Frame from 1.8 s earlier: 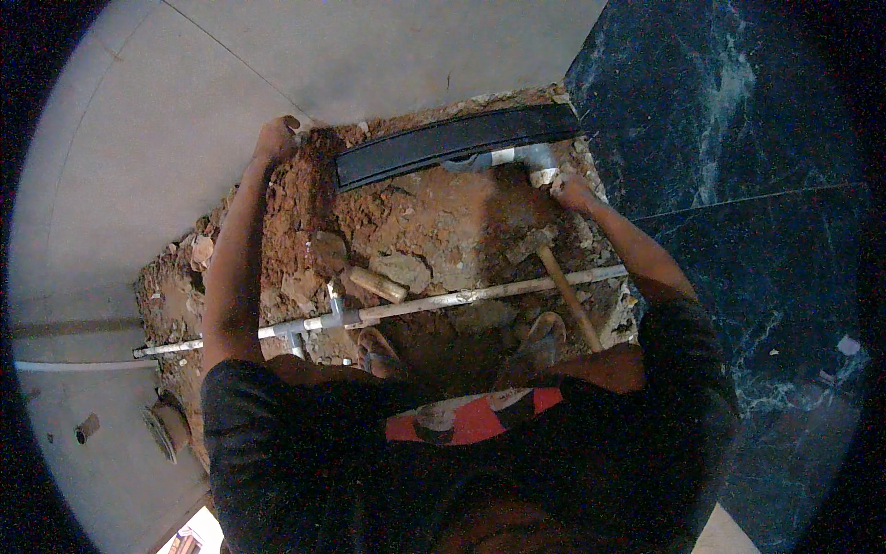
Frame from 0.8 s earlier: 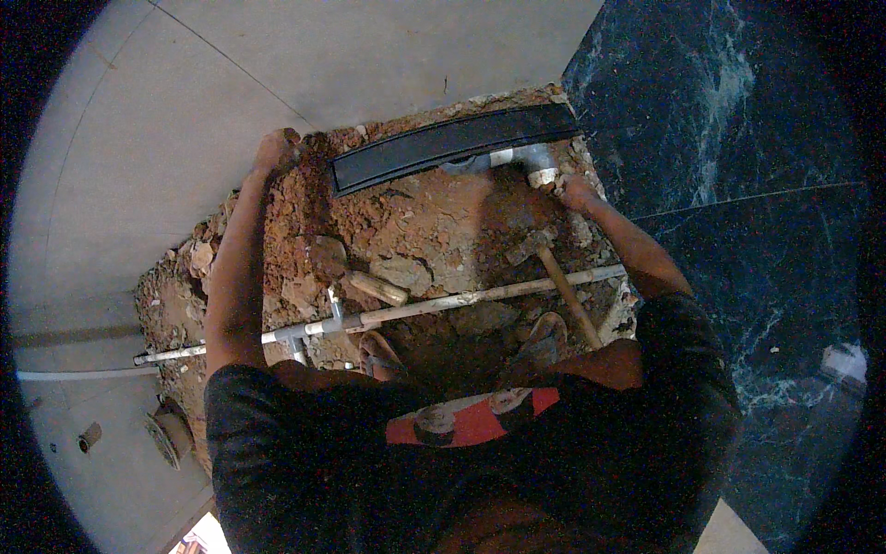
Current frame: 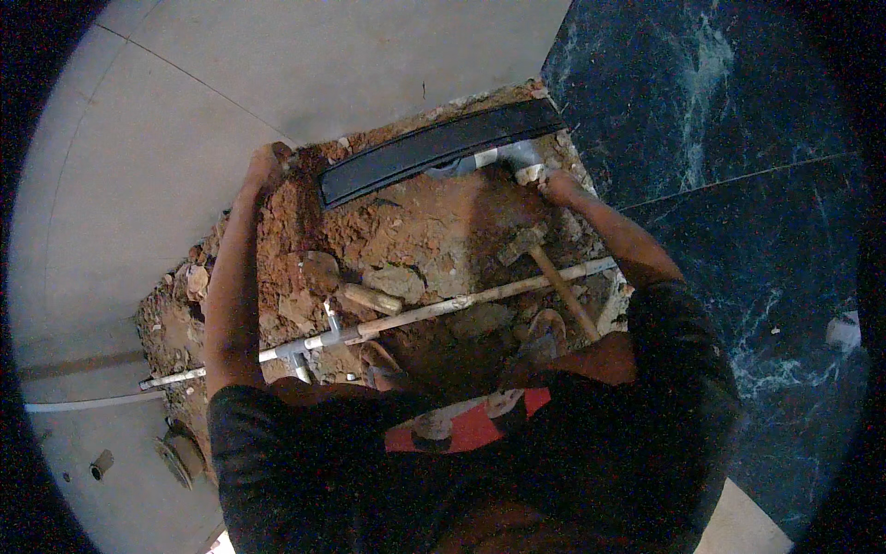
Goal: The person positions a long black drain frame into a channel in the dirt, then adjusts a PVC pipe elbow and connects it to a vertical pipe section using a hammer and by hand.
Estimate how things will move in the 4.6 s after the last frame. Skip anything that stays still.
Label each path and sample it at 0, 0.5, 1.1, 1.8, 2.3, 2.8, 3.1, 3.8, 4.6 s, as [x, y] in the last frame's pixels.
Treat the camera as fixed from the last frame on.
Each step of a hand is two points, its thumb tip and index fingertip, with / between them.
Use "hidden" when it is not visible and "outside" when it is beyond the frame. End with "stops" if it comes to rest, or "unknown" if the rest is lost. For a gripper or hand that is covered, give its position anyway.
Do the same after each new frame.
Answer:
long black drain frame: [442, 141] [442, 141] [442, 141] [442, 141] [442, 141] [442, 141] [442, 141] [426, 132] [434, 139]
wooden-handled hammer: [552, 274] [552, 274] [552, 274] [548, 273] [525, 225] [492, 212] [487, 207] [488, 200] [543, 247]
left hand: [281, 158]/[287, 153] [274, 163]/[281, 155] [300, 151]/[306, 144] [414, 184]/[411, 170] [430, 200]/[438, 171] [441, 202]/[447, 175] [433, 196]/[438, 169] [412, 184]/[410, 152] [417, 176]/[400, 126]
right hand: [541, 188]/[546, 182] [528, 181]/[534, 177] [550, 188]/[560, 180] [535, 271]/[547, 259] [507, 214]/[514, 230] [475, 206]/[480, 216] [474, 209]/[479, 219] [470, 196]/[467, 180] [547, 260]/[549, 251]

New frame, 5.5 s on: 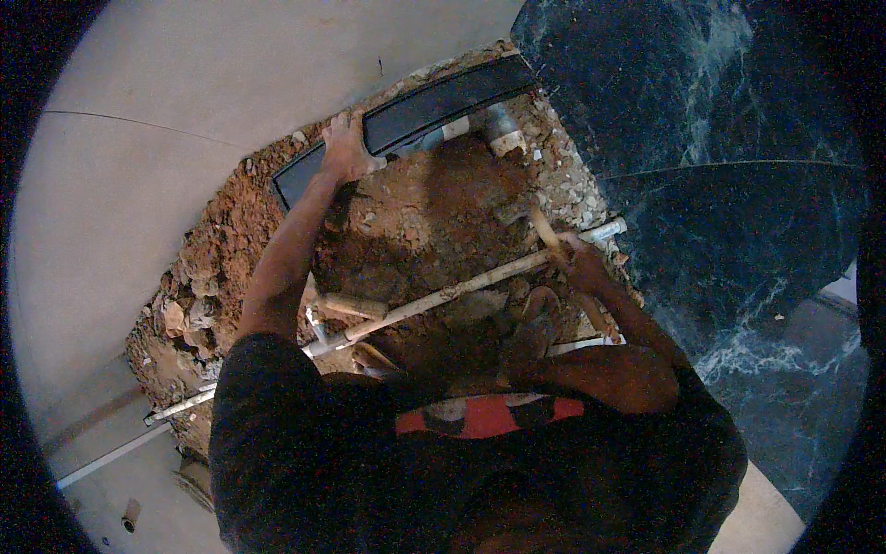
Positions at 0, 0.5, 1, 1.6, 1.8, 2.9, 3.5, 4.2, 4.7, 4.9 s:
left hand: [380, 160]/[361, 109] [383, 159]/[362, 109] [389, 164]/[361, 107] [353, 184]/[336, 113] [346, 195]/[327, 122] [316, 170]/[317, 121] [326, 187]/[318, 128] [320, 193]/[309, 136] stops
right hand: [551, 257]/[557, 238] [548, 266]/[561, 243] [552, 240]/[565, 228] [480, 148]/[479, 154] [461, 122]/[460, 127] [449, 112]/[446, 101] [440, 119]/[440, 115] stops

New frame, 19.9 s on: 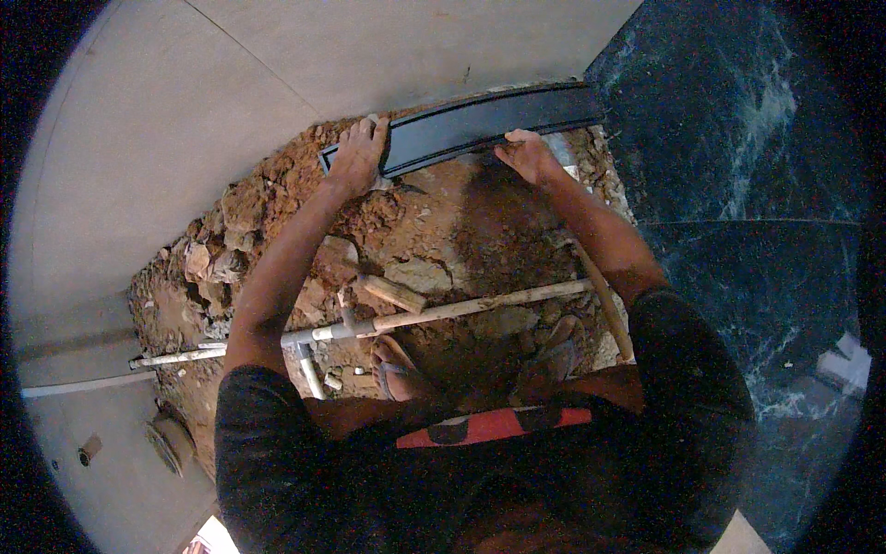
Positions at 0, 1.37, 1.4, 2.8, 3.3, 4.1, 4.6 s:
long black drain frame: [464, 126] [456, 69] [455, 69] [456, 92] [458, 112] [472, 123] [460, 126]
left hand: [377, 164]/[382, 118] [312, 196]/[342, 119] [309, 196]/[340, 119] [359, 193]/[350, 121] [376, 187]/[368, 116] [397, 179]/[392, 115] [389, 183]/[382, 119]
right hand: [513, 134]/[514, 136] [585, 29]/[553, 21] [585, 28]/[553, 18] [541, 71]/[534, 78] [513, 117]/[510, 112] [514, 139]/[517, 129] [510, 131]/[508, 127]

